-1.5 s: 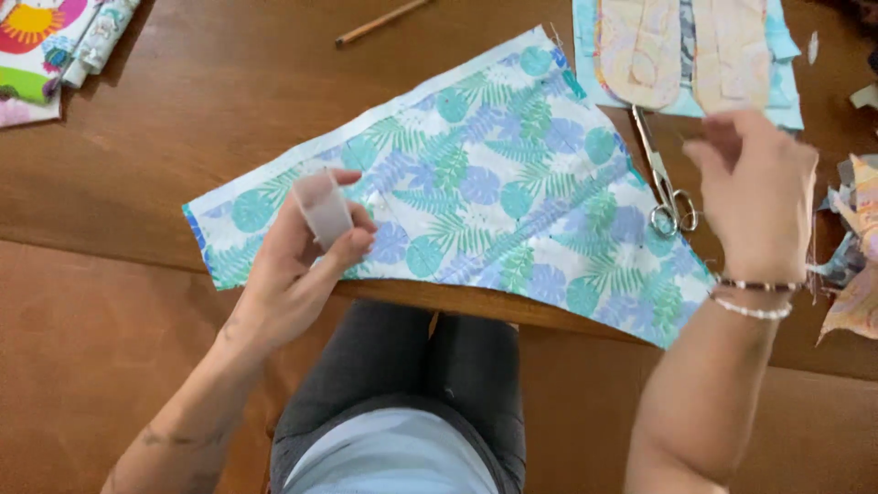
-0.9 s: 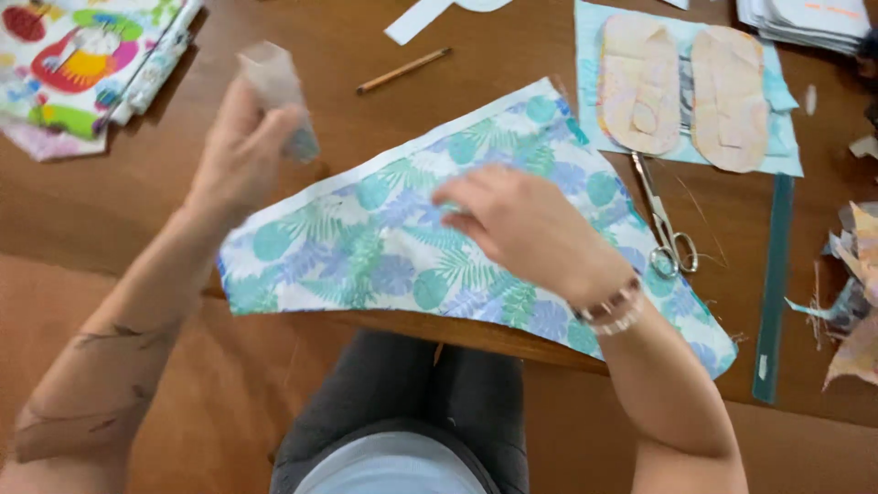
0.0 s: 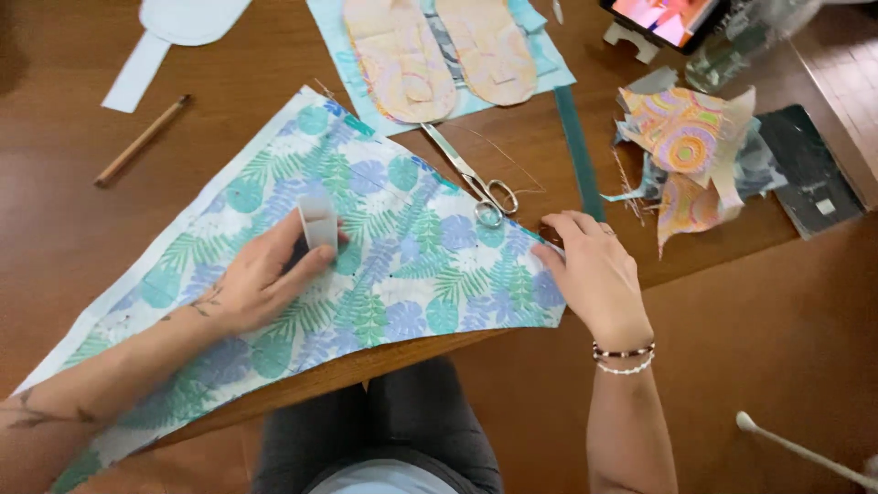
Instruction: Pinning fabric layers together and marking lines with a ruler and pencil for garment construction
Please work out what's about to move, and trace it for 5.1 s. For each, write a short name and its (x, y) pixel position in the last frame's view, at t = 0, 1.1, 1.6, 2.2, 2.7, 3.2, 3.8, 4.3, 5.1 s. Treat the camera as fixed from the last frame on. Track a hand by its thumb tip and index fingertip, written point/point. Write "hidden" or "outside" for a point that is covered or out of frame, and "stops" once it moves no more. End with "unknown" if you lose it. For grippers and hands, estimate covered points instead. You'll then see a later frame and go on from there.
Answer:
translucent plastic pin container: (318, 228) (11, 166) (27, 182) stops
silver metal scissors: (471, 176) (509, 198) (566, 305) (364, 217) (313, 214) stops
left hand: (328, 250)/(342, 234) (39, 183)/outside (165, 331)/(168, 309) (178, 384)/(169, 363) (220, 338)/(225, 317) (308, 180)/(315, 173) (230, 142)/(251, 137) (291, 138)/(265, 127) (273, 123)/(276, 122)
right hand: (539, 246)/(549, 223) (479, 245)/(520, 241) (493, 317)/(498, 309) (385, 246)/(393, 238) (321, 145)/(328, 139) (352, 137)/(356, 143) (322, 130)/(322, 129) (322, 143)/(321, 140) (314, 132)/(305, 131)

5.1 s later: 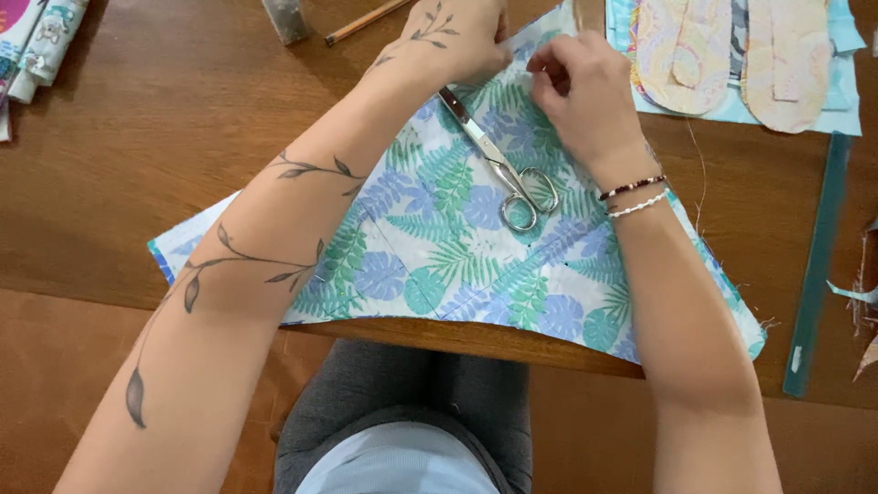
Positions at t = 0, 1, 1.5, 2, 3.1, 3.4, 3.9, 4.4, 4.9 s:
left hand: (496, 46)/(498, 46) (526, 45)/(520, 42) (518, 37)/(507, 41) (440, 107)/(439, 58) (401, 168)/(368, 103) (391, 174)/(359, 121) (382, 143)/(354, 148) (364, 140)/(363, 148) (323, 156)/(331, 137)
right hand: (542, 76)/(535, 71) (530, 67)/(569, 37) (536, 70)/(556, 50) (465, 166)/(476, 110) (446, 80)/(445, 80) (414, 136)/(409, 130) (413, 137)/(404, 138) (415, 137)/(406, 141) (387, 151)/(399, 129)

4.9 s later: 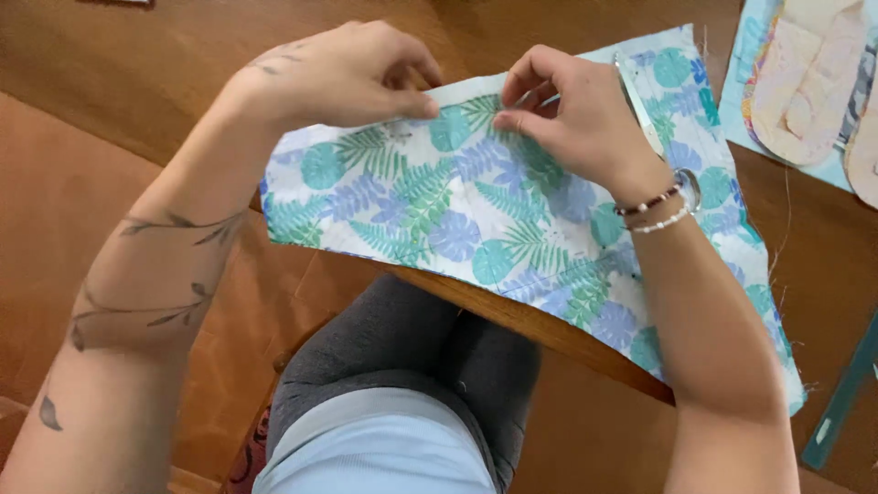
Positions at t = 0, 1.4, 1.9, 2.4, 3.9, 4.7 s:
left hand: (438, 111)/(442, 97) (420, 223)/(436, 197) (469, 249)/(461, 191) (472, 242)/(474, 197) (457, 232)/(451, 179) (393, 196)/(432, 181)
right hand: (491, 124)/(512, 105) (538, 215)/(528, 208) (483, 242)/(483, 242) (488, 238)/(485, 240) (481, 220)/(511, 219) (464, 214)/(476, 194)

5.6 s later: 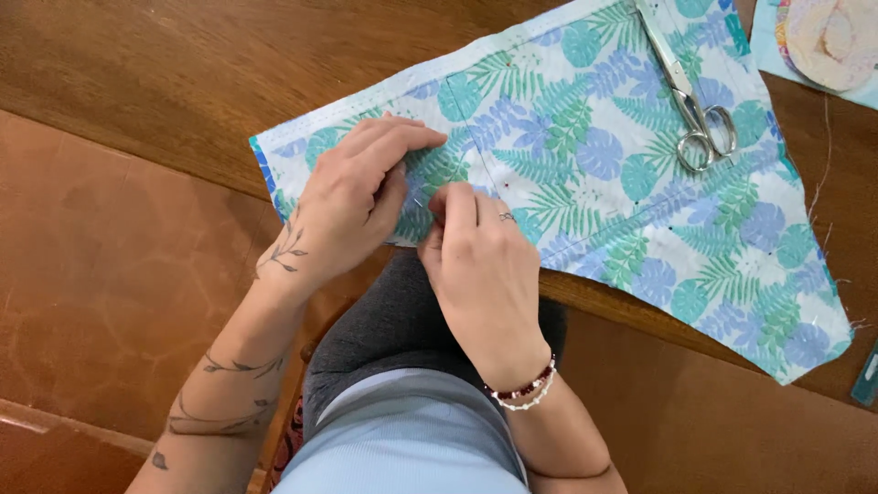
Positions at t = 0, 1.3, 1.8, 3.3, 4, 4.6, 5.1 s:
silver metal scissors: (685, 99) (696, 86) (820, 56) (865, 116) stops
blue and green leaf-print fabric: (569, 158) (629, 175) (629, 175) (629, 175) (629, 175) (603, 179) (589, 179)
left hand: (393, 168)/(438, 139) (603, 216)/(600, 216) (582, 215)/(580, 215) (716, 131)/(702, 133) (685, 122)/(672, 123) (695, 111)/(686, 110) (703, 127)/(694, 122)
right hand: (441, 227)/(441, 211) (686, 110)/(713, 59) (810, 92)/(813, 59) (726, 180)/(721, 159) (702, 154)/(707, 152) (706, 129)/(705, 133) (702, 127)/(739, 114)

